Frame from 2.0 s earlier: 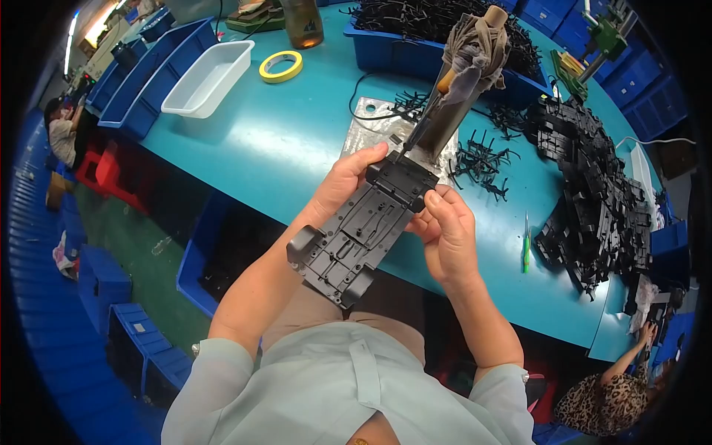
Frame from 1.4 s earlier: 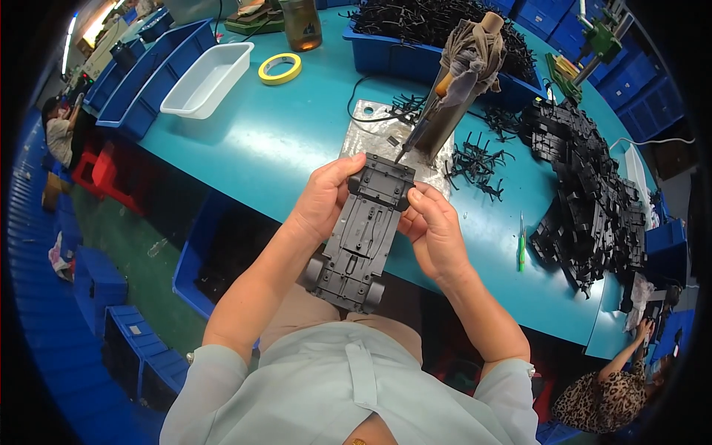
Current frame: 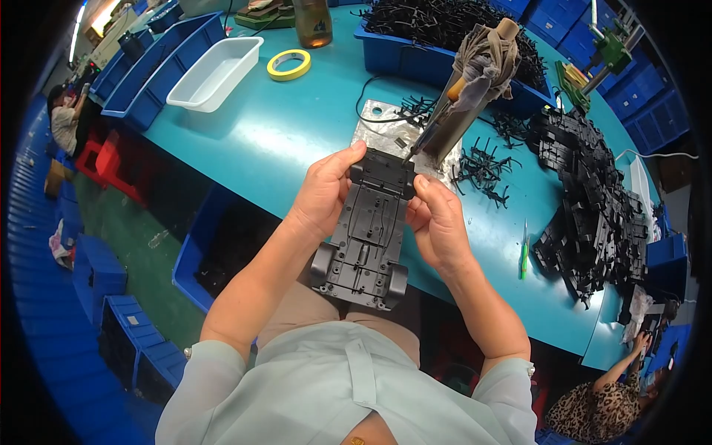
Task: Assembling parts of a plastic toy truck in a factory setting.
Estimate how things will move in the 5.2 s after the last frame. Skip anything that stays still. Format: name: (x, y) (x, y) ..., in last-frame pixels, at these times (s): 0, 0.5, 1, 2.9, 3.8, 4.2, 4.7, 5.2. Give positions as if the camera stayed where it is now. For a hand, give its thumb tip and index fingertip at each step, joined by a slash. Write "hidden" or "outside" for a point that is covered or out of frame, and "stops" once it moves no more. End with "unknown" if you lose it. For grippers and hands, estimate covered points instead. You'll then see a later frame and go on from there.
black plastic toy truck chassis: (369, 228) (373, 227) (372, 229) (341, 309) (315, 278) (253, 154) (254, 138) (248, 125)
left hand: (361, 145)/(376, 157) (361, 145)/(376, 160) (360, 148)/(376, 161) (330, 247)/(334, 257) (309, 251)/(316, 234) (256, 128)/(254, 116) (256, 158)/(242, 118) (274, 133)/(255, 103)
right hand: (422, 176)/(407, 177) (423, 174)/(404, 175) (420, 178)/(404, 180) (359, 250)/(364, 261) (360, 246)/(354, 239) (520, 205)/(526, 202) (583, 213)/(596, 215) (625, 231)/(627, 228)

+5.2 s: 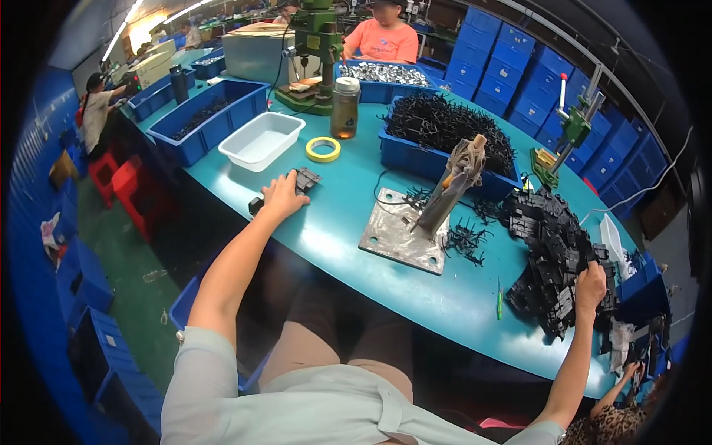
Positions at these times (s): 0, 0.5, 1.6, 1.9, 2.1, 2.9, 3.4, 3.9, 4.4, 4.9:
black plastic toy truck chassis: (570, 298) (436, 309) (380, 308) (369, 320) (360, 322) (352, 345) (338, 288) (352, 288) (348, 286) (346, 286)
small black branched plastic part: hidden hidden (487, 250) (449, 285) (439, 290) (441, 288) (441, 288) (441, 288) (442, 291) (433, 286)
left hand: (304, 201)/(292, 173) (412, 321)/(417, 311) (367, 332)/(378, 314) (348, 331)/(359, 319) (340, 332)/(352, 323) (334, 293)/(352, 329) (344, 312)/(355, 298) (338, 299)/(352, 290) (337, 298)/(346, 295) (333, 299)/(343, 297)
right hand: (587, 268)/(588, 266) (456, 307)/(454, 306) (500, 253)/(498, 247) (467, 295)/(462, 289) (456, 302)/(453, 289) (387, 366)/(376, 317) (359, 328)/(380, 285) (425, 312)/(423, 290) (447, 296)/(441, 281) (444, 299)/(444, 275)

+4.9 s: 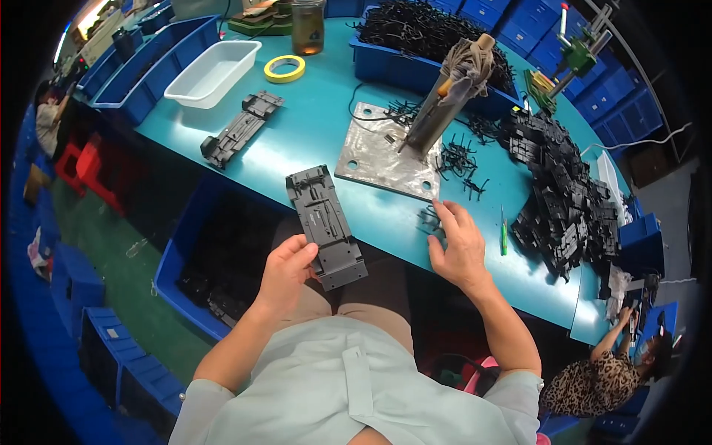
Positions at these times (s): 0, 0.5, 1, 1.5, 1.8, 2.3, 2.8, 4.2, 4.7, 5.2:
black plastic toy truck chassis: (326, 227) (330, 227) (336, 224) (335, 221) (324, 222) (322, 224) (315, 228) (311, 234) (303, 237) (304, 239)
small black branched plastic part: (429, 219) (428, 219) (345, 265) (343, 268) (332, 265) (331, 273) (329, 277) hidden hidden hidden
left hand: (312, 244)/(324, 240) (320, 246)/(327, 245) (333, 258)/(338, 252) (332, 262)/(337, 255) (323, 254)/(323, 254) (314, 260)/(312, 260) (318, 257)/(321, 252) (315, 269)/(311, 274) (315, 272)/(313, 269) (315, 277)/(313, 276)
right hand: (443, 234)/(441, 205) (444, 232)/(434, 225) (371, 270)/(357, 263) (366, 273)/(351, 267) (350, 276)/(344, 265) (342, 261)/(346, 265) (336, 265)/(339, 270) (334, 276)/(337, 281) stops

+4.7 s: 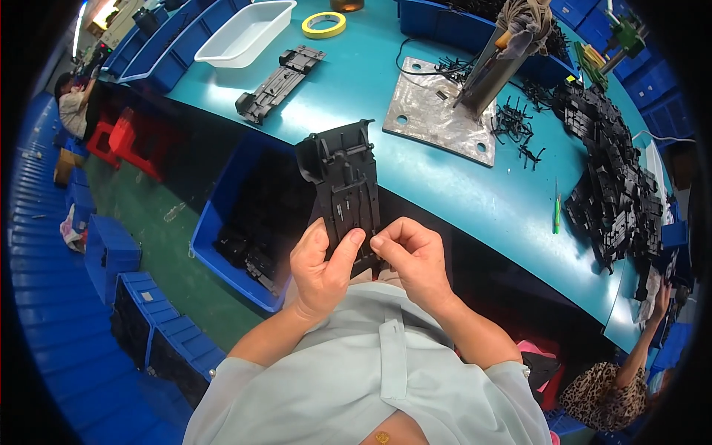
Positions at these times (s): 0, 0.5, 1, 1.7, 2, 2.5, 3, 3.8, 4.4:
black plastic toy truck chassis: (346, 195) (347, 197) (345, 196) (349, 190) (346, 191) (349, 188) (439, 222) (454, 185) (459, 153)
left hand: (357, 234)/(356, 230) (357, 240)/(354, 238) (355, 241)/(354, 231) (360, 228)/(363, 211) (358, 232)/(361, 217) (359, 230)/(359, 221) (405, 258)/(409, 217) (396, 157)/(409, 165) (405, 122)/(416, 133)
right hand: (376, 240)/(379, 248) (374, 242)/(377, 250) (376, 242)/(378, 250) (387, 234)/(382, 238) (382, 234)/(377, 240) (377, 233)/(384, 228) (414, 234)/(410, 217) (453, 190)/(436, 183) (463, 152)/(443, 149)

